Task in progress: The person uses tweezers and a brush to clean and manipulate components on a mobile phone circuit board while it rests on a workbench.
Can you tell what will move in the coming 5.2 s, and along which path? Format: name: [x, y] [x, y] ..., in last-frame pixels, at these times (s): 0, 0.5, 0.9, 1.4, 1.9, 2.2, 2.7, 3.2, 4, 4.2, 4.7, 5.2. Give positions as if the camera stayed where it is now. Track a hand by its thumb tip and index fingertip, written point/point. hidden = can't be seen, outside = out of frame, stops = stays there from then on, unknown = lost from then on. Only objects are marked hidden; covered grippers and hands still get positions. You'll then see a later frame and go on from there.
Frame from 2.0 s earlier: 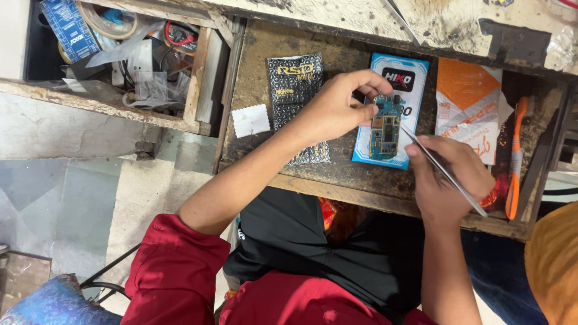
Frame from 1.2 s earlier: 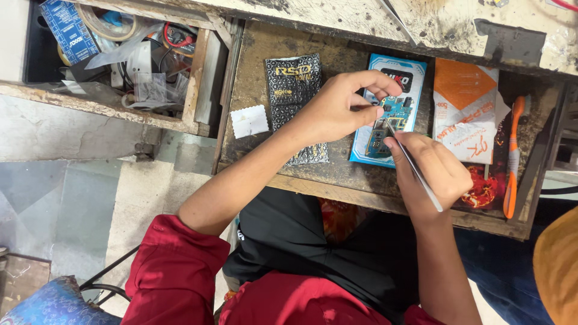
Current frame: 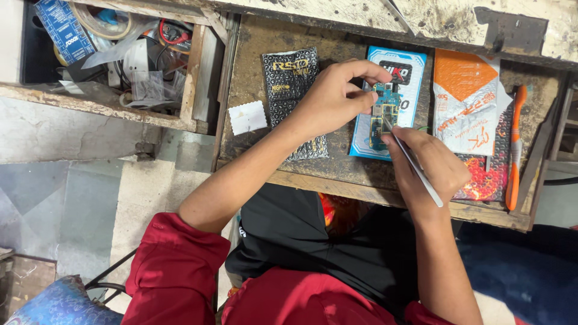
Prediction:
metal tweezers: [413, 162] [411, 167] [405, 173] [408, 171] [387, 176] [394, 174] [411, 164] [414, 163] [390, 173] [384, 172] [400, 171] [411, 173]
left hand: [375, 97]/[388, 79] [374, 101]/[388, 82] [374, 102]/[390, 85] [376, 102]/[392, 84] [368, 99]/[388, 79] [369, 99]/[389, 80] [369, 100]/[389, 80] [371, 103]/[385, 84] [369, 110]/[386, 92] [369, 111]/[386, 93] [370, 109]/[389, 94] [368, 103]/[390, 87]
right hand: [386, 135]/[401, 131] [386, 135]/[396, 129] [381, 137]/[388, 132] [385, 135]/[394, 131] [383, 141]/[378, 135] [384, 133]/[381, 135] [386, 135]/[396, 132] [383, 138]/[396, 131] [378, 137]/[377, 138] [377, 145]/[374, 139] [378, 139]/[384, 136] [387, 140]/[395, 140]

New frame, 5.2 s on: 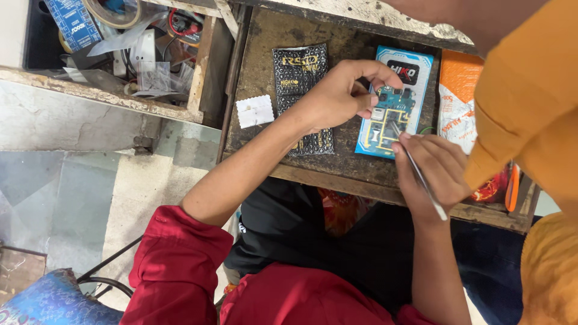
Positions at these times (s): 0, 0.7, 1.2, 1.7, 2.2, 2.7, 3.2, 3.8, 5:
blue phone circuit board: [392, 118] [364, 134] [347, 158] [345, 162] [347, 162] [397, 126] [402, 116] [400, 118] [423, 116]
metal tweezers: [418, 172] [420, 170] [434, 181] [426, 186] [428, 184] [453, 168] [425, 166] [425, 162] [408, 143]
left hand: [376, 101]/[399, 86] [370, 115]/[402, 111] [370, 147]/[403, 144] [372, 156]/[401, 152] [378, 150]/[404, 145] [381, 105]/[405, 80] [381, 102]/[405, 77] [378, 107]/[410, 78] [408, 103]/[428, 77]
right hand: [396, 139]/[404, 138] [390, 147]/[404, 141] [388, 164]/[396, 151] [381, 175]/[383, 162] [387, 172]/[389, 160] [445, 143]/[447, 128] [411, 149]/[418, 147] [410, 148]/[418, 143] [409, 145]/[409, 153]

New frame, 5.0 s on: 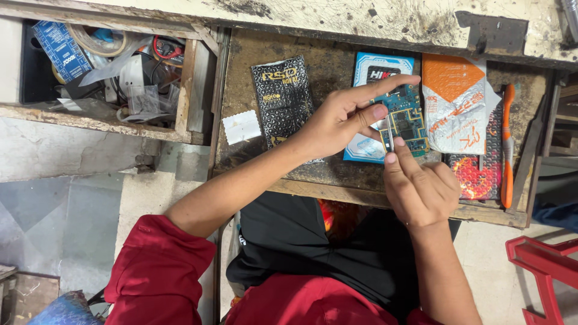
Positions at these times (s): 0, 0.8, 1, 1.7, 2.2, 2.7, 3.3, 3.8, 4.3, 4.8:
blue phone circuit board: [403, 121] [406, 119] [403, 118] [375, 145] [380, 110] [365, 122] [367, 122] stops
metal tweezers: [392, 149] [394, 146] [395, 150] [450, 172] [458, 160] [428, 171] [413, 166] [410, 164] [428, 152] [428, 156]
left hand: [386, 109]/[405, 82] [387, 108]/[403, 85] [383, 105]/[400, 83] [395, 131]/[407, 116] [377, 101]/[378, 84] [365, 106]/[373, 88] [365, 101]/[371, 102] [363, 100]/[371, 104] [361, 97]/[372, 94] [360, 95]/[371, 97]
right hand: [393, 150]/[393, 159] [398, 152]/[395, 151] [397, 158]/[395, 160] [411, 139]/[422, 128] [462, 143]/[438, 132] [416, 148]/[417, 146] [399, 150]/[405, 150] [397, 148]/[404, 149] [416, 136]/[423, 139] [407, 137]/[412, 138]

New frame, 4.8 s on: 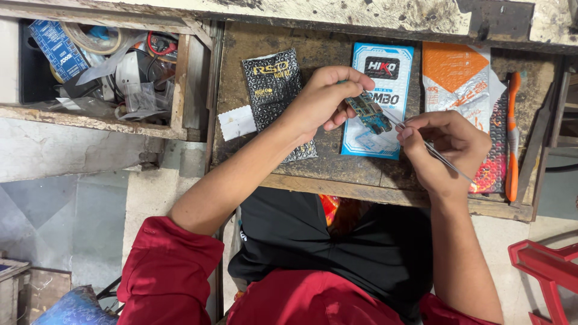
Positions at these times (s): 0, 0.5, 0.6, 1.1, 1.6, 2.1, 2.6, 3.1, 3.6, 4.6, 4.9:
metal tweezers: [429, 147] [426, 146] [423, 145] [421, 147] [422, 147] [419, 148] [420, 148] [424, 145] [451, 134] [434, 142] [430, 143]
left hand: [359, 86]/[371, 87] [359, 87]/[371, 87] [359, 87]/[371, 87] [359, 89]/[371, 90] [359, 88]/[371, 89] [359, 88]/[371, 89] [359, 88]/[371, 88] [369, 101]/[379, 97] [380, 92]/[376, 68] [375, 92]/[381, 80] [374, 94]/[382, 84]
right hand: [408, 129]/[412, 129] [405, 128]/[409, 128] [405, 129]/[408, 128] [401, 131]/[405, 130] [401, 130]/[405, 130] [400, 129]/[405, 130] [400, 130]/[405, 131] [405, 123]/[410, 122] [431, 120]/[439, 114] [403, 130]/[409, 126] [396, 133]/[402, 127]

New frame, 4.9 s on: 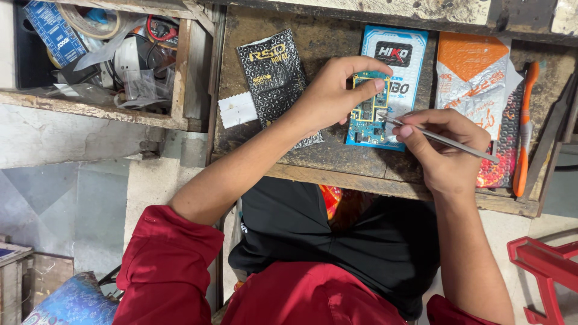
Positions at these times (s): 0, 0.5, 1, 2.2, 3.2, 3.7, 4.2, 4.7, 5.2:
blue phone circuit board: [370, 109] [370, 105] [376, 104] [365, 99] [372, 102] [379, 112] [381, 109] [382, 111] [386, 110]
metal tweezers: [440, 138] [436, 127] [442, 106] [462, 104] [419, 100] [437, 96] [431, 102] [431, 97] [468, 122]
left hand: [383, 85]/[391, 75] [383, 79]/[394, 69] [389, 80]/[398, 67] [374, 74]/[373, 61] [374, 78]/[369, 64] [368, 97]/[381, 81] [369, 99]/[389, 88] [369, 104]/[389, 93] [381, 100]/[389, 88]
right hand: [405, 127]/[411, 121] [408, 126]/[413, 116] [418, 111]/[420, 104] [458, 97]/[461, 100] [397, 103]/[408, 100] [415, 95]/[424, 91] [404, 106]/[413, 97] [406, 95]/[411, 92] [528, 127]/[452, 96]

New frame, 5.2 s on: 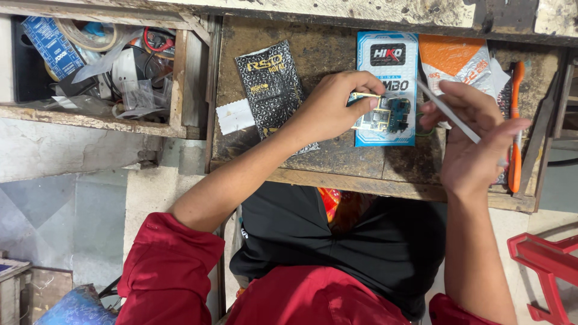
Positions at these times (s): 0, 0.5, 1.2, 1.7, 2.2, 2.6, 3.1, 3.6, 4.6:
blue phone circuit board: [380, 114] [386, 108] [384, 114] [386, 109] [385, 110] [384, 111] [386, 109] [386, 110] [368, 108]
metal tweezers: [459, 123] [481, 142] [427, 143] [426, 139] [426, 140] [425, 141] [426, 140] [428, 141] [420, 139]
left hand: [375, 104]/[382, 93] [376, 100]/[380, 91] [376, 103]/[385, 92] [375, 101]/[384, 92] [376, 102]/[385, 92] [376, 104]/[386, 93] [376, 104]/[386, 95] [377, 106]/[385, 94] [364, 99]/[374, 89]
right hand: [514, 125]/[442, 98] [464, 117]/[471, 119] [402, 118]/[412, 123] [401, 115]/[410, 118] [399, 116]/[409, 120] [399, 117]/[408, 120] [401, 117]/[409, 120] [401, 115]/[411, 116] [396, 109]/[403, 109]

